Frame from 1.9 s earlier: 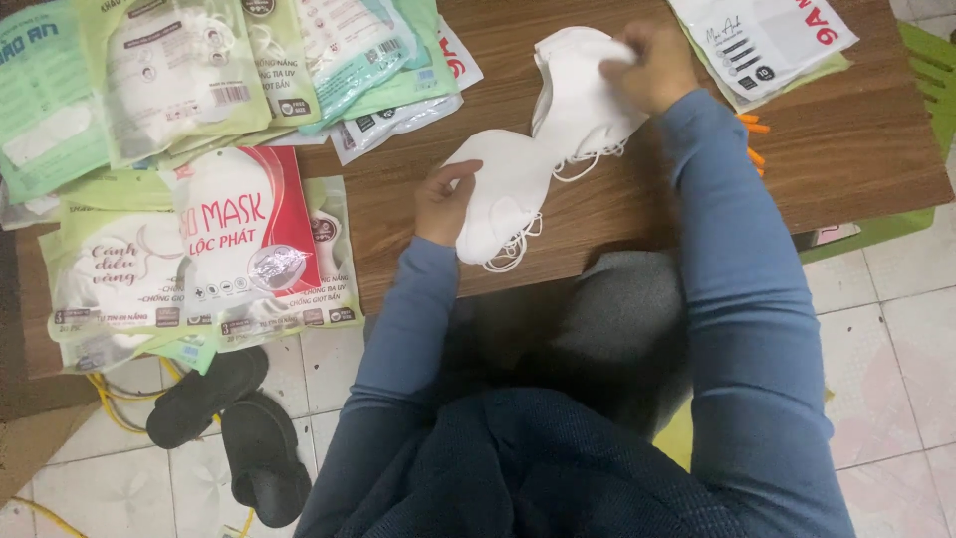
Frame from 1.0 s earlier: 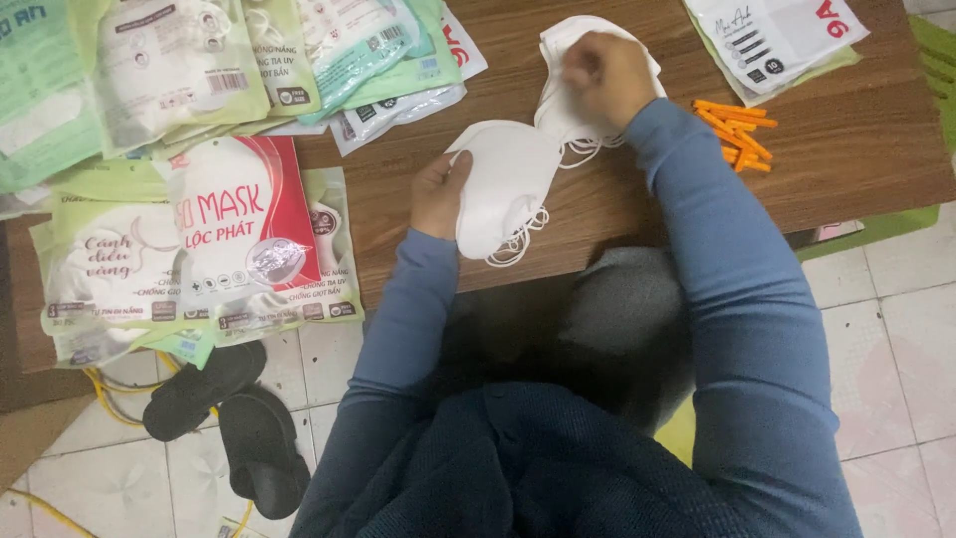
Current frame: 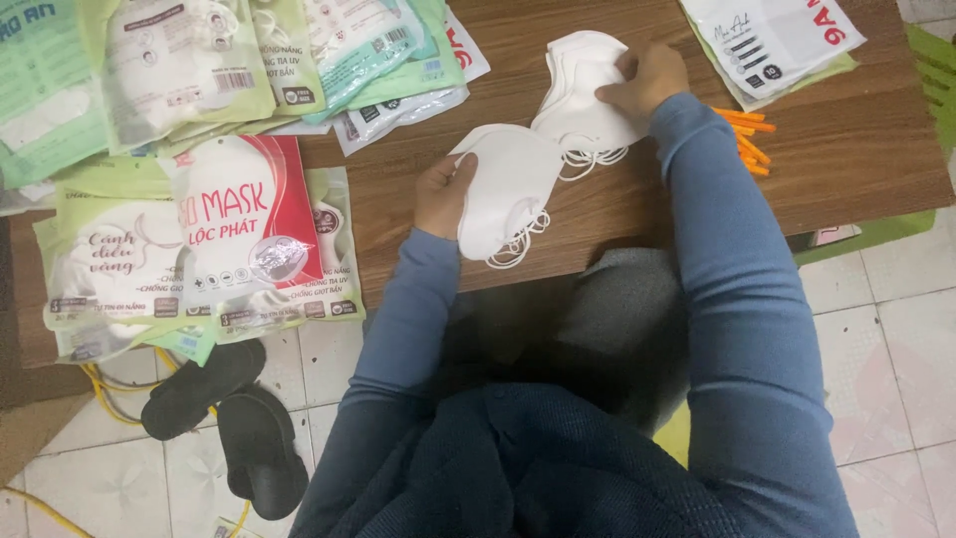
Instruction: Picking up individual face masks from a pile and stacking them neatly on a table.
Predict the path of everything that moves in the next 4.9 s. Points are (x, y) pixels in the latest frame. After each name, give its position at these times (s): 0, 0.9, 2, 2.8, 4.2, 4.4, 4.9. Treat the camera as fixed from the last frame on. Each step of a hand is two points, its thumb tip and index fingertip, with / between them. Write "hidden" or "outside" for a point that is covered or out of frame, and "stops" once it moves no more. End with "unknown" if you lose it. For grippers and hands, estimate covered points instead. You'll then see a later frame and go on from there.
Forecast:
stack of white face masks: (505, 191) (501, 196) (505, 193) (505, 193) (497, 184) (486, 186) (502, 185)
white folded face mask: (590, 90) (528, 174) (512, 188) (509, 189) hidden hidden hidden
white folded face mask: hidden (599, 82) (599, 82) (593, 52) (508, 172) (543, 141) (509, 178)
left hand: (471, 162)/(474, 157) (466, 159)/(471, 158) (468, 161)/(470, 158) (468, 160)/(471, 159) (446, 152)/(457, 152) stops
right hand: (607, 95)/(623, 69) (523, 134)/(519, 127) (588, 98)/(618, 41) (627, 7)/outside (545, 155)/(528, 104) (577, 116)/(564, 89) (534, 144)/(528, 133)

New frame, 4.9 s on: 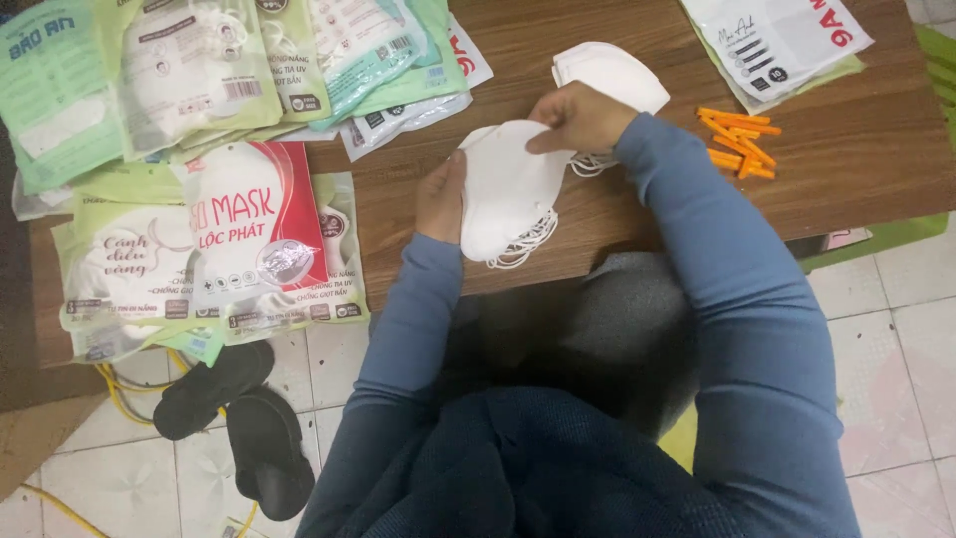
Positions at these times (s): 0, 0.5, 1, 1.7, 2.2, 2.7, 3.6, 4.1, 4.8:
stack of white face masks: (506, 191) (503, 198) (459, 187) (432, 186) (392, 175) (385, 176) (417, 187) (417, 190) (444, 199)
white folded face mask: (512, 184) (505, 195) (455, 182) (432, 185) (392, 174) (386, 175) (419, 185) (419, 189) (422, 176)
white folded face mask: (614, 79) (614, 79) (585, 98) (605, 82) (547, 181) (528, 194) (542, 193) (531, 192) (503, 203)
left hand: (457, 159)/(469, 161) (471, 175)/(466, 161) (410, 176)/(386, 139) (424, 188)/(426, 162) (399, 177)/(393, 157) (389, 180)/(384, 162) (393, 186)/(397, 183) (382, 185)/(390, 187) (436, 194)/(435, 195)
right hand: (537, 151)/(531, 139) (572, 112)/(594, 49) (584, 107)/(619, 44) (608, 33)/(608, 8) (525, 114)/(517, 96) (517, 112)/(517, 109) (508, 135)/(510, 97) (524, 125)/(522, 114) (495, 142)/(493, 132)

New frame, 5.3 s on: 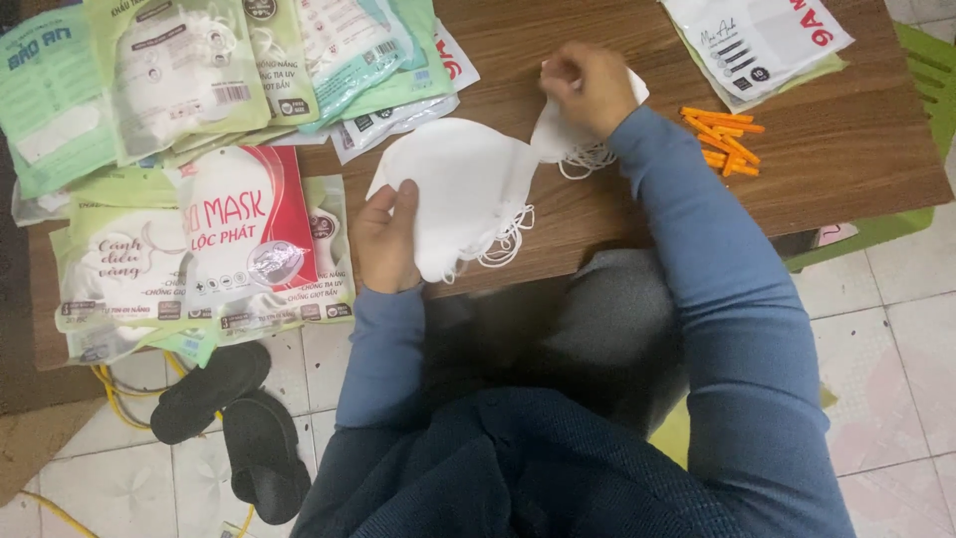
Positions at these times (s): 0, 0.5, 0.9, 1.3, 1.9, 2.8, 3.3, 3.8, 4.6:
stack of white face masks: (444, 197) (504, 205) (510, 170) (499, 169) (500, 172) (500, 178) (500, 183) (472, 186) (484, 180)
pile of white face masks: (580, 117) (580, 117) (580, 117) (580, 117) (580, 117) (580, 117) (580, 117) (580, 117) (630, 58)
white folded face mask: (457, 191) (510, 205) (514, 170) (502, 167) (502, 170) hidden hidden hidden hidden
white folded face mask: (580, 114) (580, 114) (580, 114) (569, 82) (511, 35) (459, 161) (460, 171) (451, 177) (466, 173)
left hand: (406, 190)/(415, 189) (473, 193)/(475, 192) (479, 157)/(476, 154) (470, 157)/(469, 155) (461, 164)/(467, 150) (459, 161)/(472, 150) (478, 180)/(450, 124) (441, 174)/(446, 149) (449, 173)/(450, 151)
right hand: (550, 81)/(551, 70) (584, 119)/(615, 54) (588, 115)/(618, 62) (587, 114)/(622, 53) (638, 5)/outside (508, 126)/(512, 101) (508, 134)/(493, 109) (508, 177)/(517, 98) (579, 96)/(581, 51)

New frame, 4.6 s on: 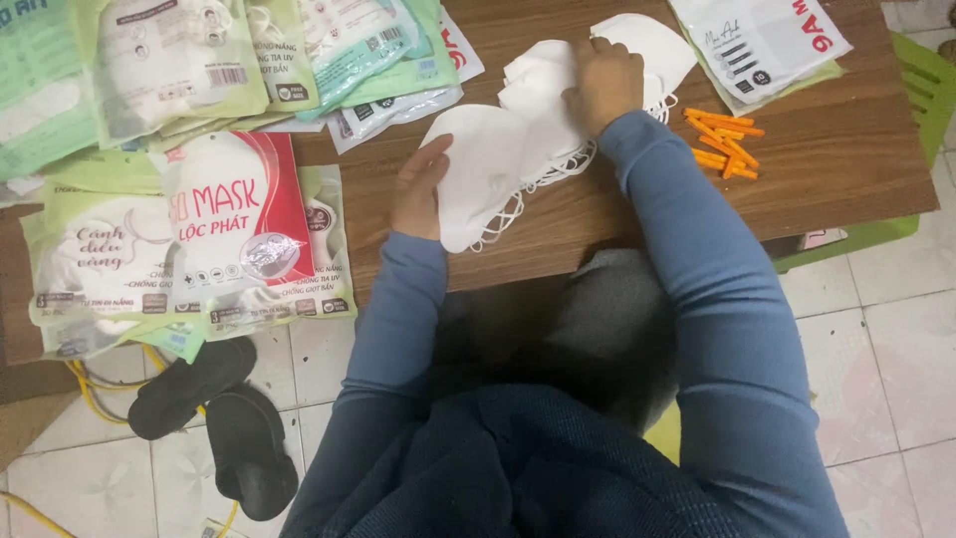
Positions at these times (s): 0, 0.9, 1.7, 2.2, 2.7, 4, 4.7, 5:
white folded face mask: (544, 108) (540, 77) (490, 176) (488, 176) (488, 181) hidden hidden hidden
white folded face mask: hidden hidden (537, 111) (537, 111) (545, 113) (498, 174) (481, 178) (486, 179)
right hand: (577, 91)/(582, 44) (583, 33)/(591, 8) (534, 97)/(534, 84) (546, 123)/(563, 70) (566, 100)/(568, 63) (513, 114)/(519, 116) (547, 122)/(564, 62) (546, 129)/(566, 81)

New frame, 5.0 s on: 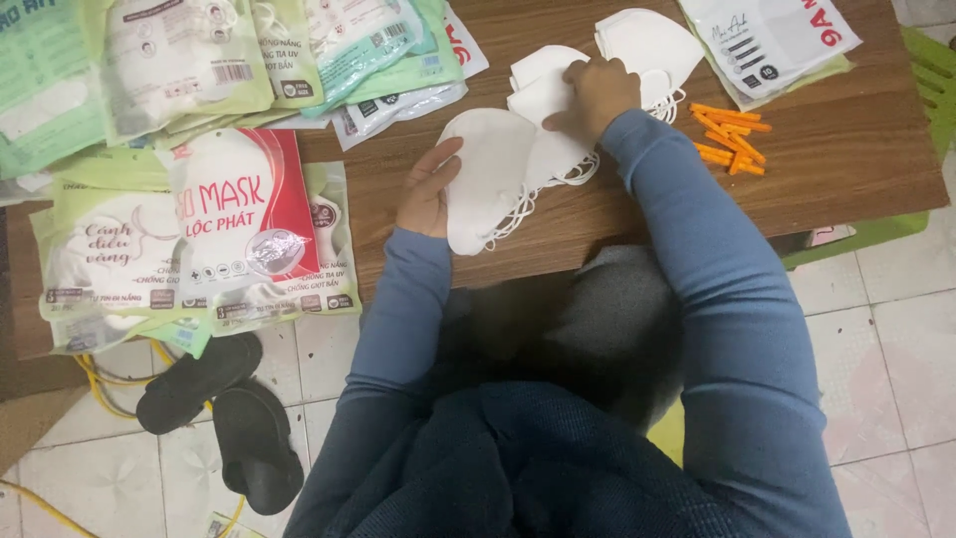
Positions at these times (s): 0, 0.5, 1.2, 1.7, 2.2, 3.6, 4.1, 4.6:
white folded face mask: (547, 121) (547, 121) (549, 117) (553, 72) (503, 171) (492, 182) hidden hidden
white folded face mask: hidden hidden hidden hidden hidden (553, 72) (507, 162) (496, 183)
right hand: (550, 125)/(570, 76) (553, 123)/(571, 61) (574, 90)/(567, 59) (608, 24)/(614, 6) (523, 118)/(520, 113) (590, 40)/(603, 5) (528, 122)/(522, 112) (501, 144)/(503, 136)

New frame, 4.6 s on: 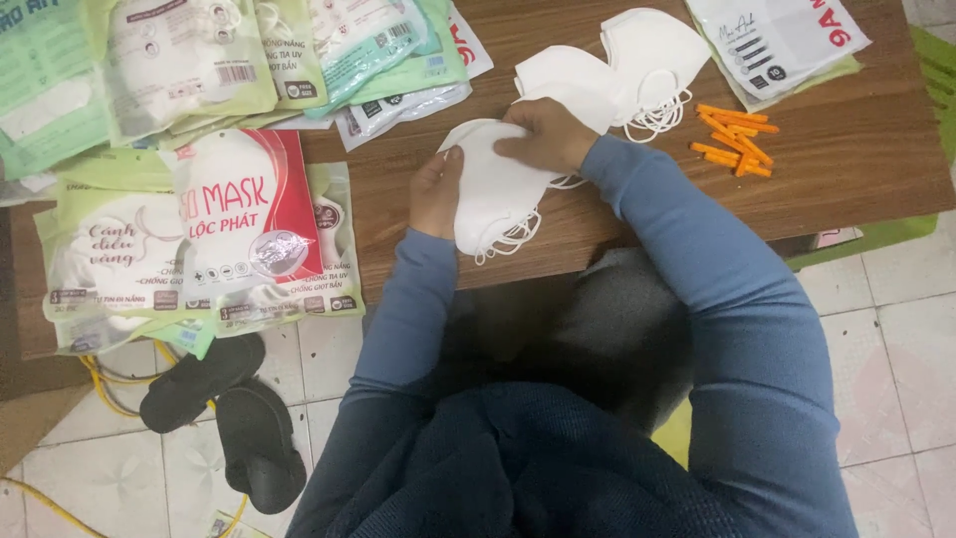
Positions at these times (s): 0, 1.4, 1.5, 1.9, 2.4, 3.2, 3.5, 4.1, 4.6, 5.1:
white folded face mask: hidden (555, 129) (557, 123) (575, 48) (508, 172) (500, 180) stops
right hand: (504, 145)/(506, 137) (549, 124)/(566, 101) (557, 121)/(565, 90) (598, 29)/outside (515, 139)/(511, 126) (544, 90)/(548, 71) (560, 113)/(586, 47) (567, 105)/(585, 42) (575, 101)/(583, 53) (589, 73)/(589, 54)

